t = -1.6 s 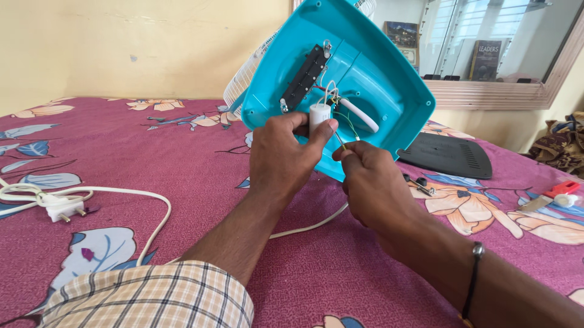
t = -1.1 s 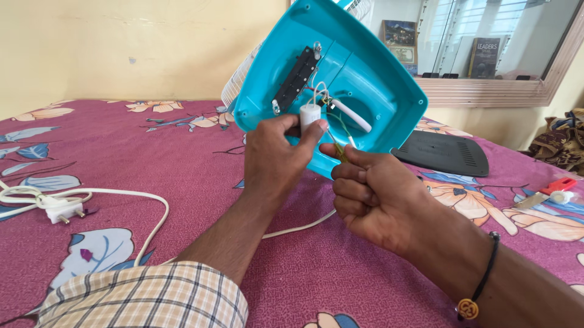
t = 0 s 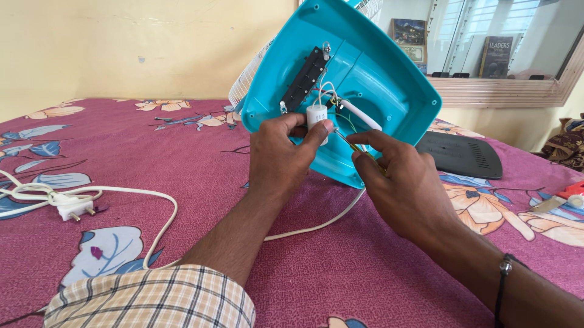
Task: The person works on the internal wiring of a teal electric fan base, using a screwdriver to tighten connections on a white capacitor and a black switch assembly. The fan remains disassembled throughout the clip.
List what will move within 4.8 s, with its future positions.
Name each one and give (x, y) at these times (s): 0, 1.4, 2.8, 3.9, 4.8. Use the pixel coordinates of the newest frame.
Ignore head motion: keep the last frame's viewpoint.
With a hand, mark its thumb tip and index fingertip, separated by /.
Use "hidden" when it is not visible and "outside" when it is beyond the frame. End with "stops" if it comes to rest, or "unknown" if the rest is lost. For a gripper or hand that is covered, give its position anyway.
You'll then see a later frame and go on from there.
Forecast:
yellow-handled screwdriver: (360, 152) (350, 154) (361, 152) (348, 152) (363, 155)
right hand: (355, 153)/(352, 139) (357, 150)/(341, 151) (358, 156)/(354, 144) (357, 146)/(335, 146) (358, 161)/(351, 143)

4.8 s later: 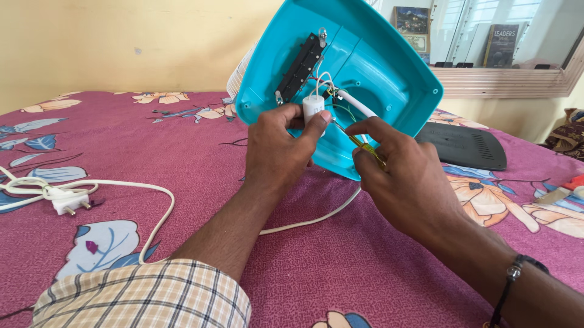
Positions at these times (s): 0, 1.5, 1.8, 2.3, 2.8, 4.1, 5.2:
yellow-handled screwdriver: (362, 147) (346, 137) (346, 140) (362, 149) (362, 146) (358, 143) (357, 143)
left hand: (328, 114)/(321, 123) (333, 114)/(316, 124) (333, 113)/(318, 122) (331, 115)/(318, 119) (331, 114)/(321, 119) (335, 117)/(321, 120) (328, 103)/(280, 67)
right hand: (357, 152)/(350, 134) (344, 140)/(341, 135) (352, 134)/(344, 133) (366, 143)/(356, 149) (353, 148)/(348, 131) (351, 148)/(350, 131) (349, 144)/(347, 134)

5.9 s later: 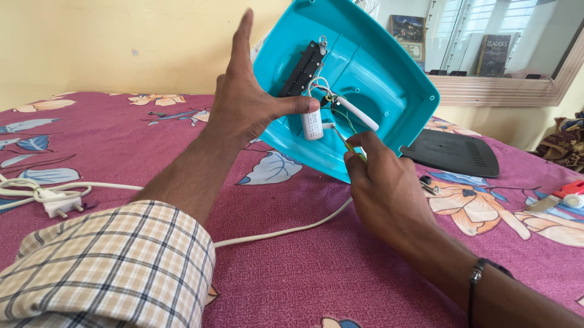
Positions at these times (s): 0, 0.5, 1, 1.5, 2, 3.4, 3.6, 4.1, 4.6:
yellow-handled screwdriver: (352, 149) (344, 146) (356, 153) (361, 149) (361, 154) (363, 157) (366, 143) (360, 150) (349, 145)
left hand: (316, 110)/(253, 12) (319, 110)/(276, 58) (318, 112)/(275, 67) (316, 111)/(271, 67) (317, 113)/(272, 70) (322, 112)/(280, 62) (323, 112)/(278, 66) stops
right hand: (350, 154)/(353, 147) (348, 154)/(334, 161) (367, 147)/(348, 152) (354, 150)/(353, 136) (350, 154)/(349, 136) (370, 149)/(349, 164) (366, 150)/(369, 137) (353, 153)/(350, 138) (353, 148)/(350, 147)

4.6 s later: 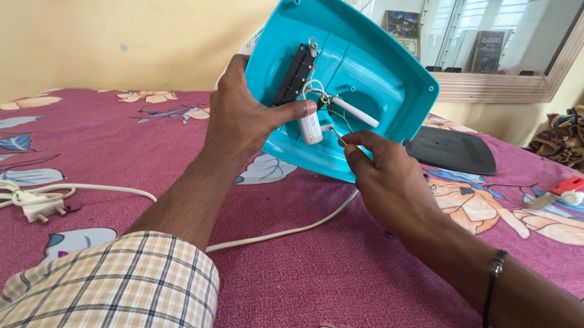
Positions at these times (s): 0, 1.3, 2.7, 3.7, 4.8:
yellow-handled screwdriver: (344, 143) (356, 135) (351, 140) (343, 141) (354, 143)
right hand: (348, 146)/(345, 144) (358, 141)/(356, 136) (350, 145)/(351, 137) (352, 142)/(336, 157) (356, 148)/(357, 148)

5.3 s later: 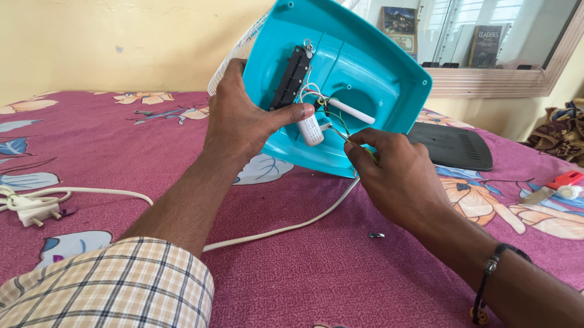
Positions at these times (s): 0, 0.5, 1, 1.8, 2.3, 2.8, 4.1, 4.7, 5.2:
right hand: (347, 144)/(352, 148) (348, 149)/(351, 152) (346, 143)/(332, 163) (362, 142)/(339, 146) (354, 148)/(357, 154) (350, 148)/(358, 154) (346, 145)/(351, 154) (346, 148)/(357, 147) (346, 163)/(354, 165)

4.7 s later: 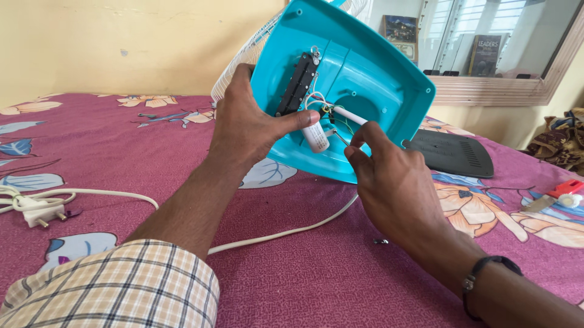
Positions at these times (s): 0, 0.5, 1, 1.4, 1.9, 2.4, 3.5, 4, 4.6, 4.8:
yellow-handled screwdriver: (347, 144) (345, 145) (342, 144) (348, 145) (355, 146) (361, 151) (350, 148) (344, 148) (349, 157) (351, 157)
right hand: (349, 151)/(360, 151) (349, 167)/(357, 169) (346, 155)/(349, 171) (356, 148)/(364, 156) (356, 153)/(357, 148) (357, 155)/(353, 140) (354, 155)/(352, 157) (347, 153)/(342, 183) (352, 147)/(343, 165) (355, 144)/(346, 162)

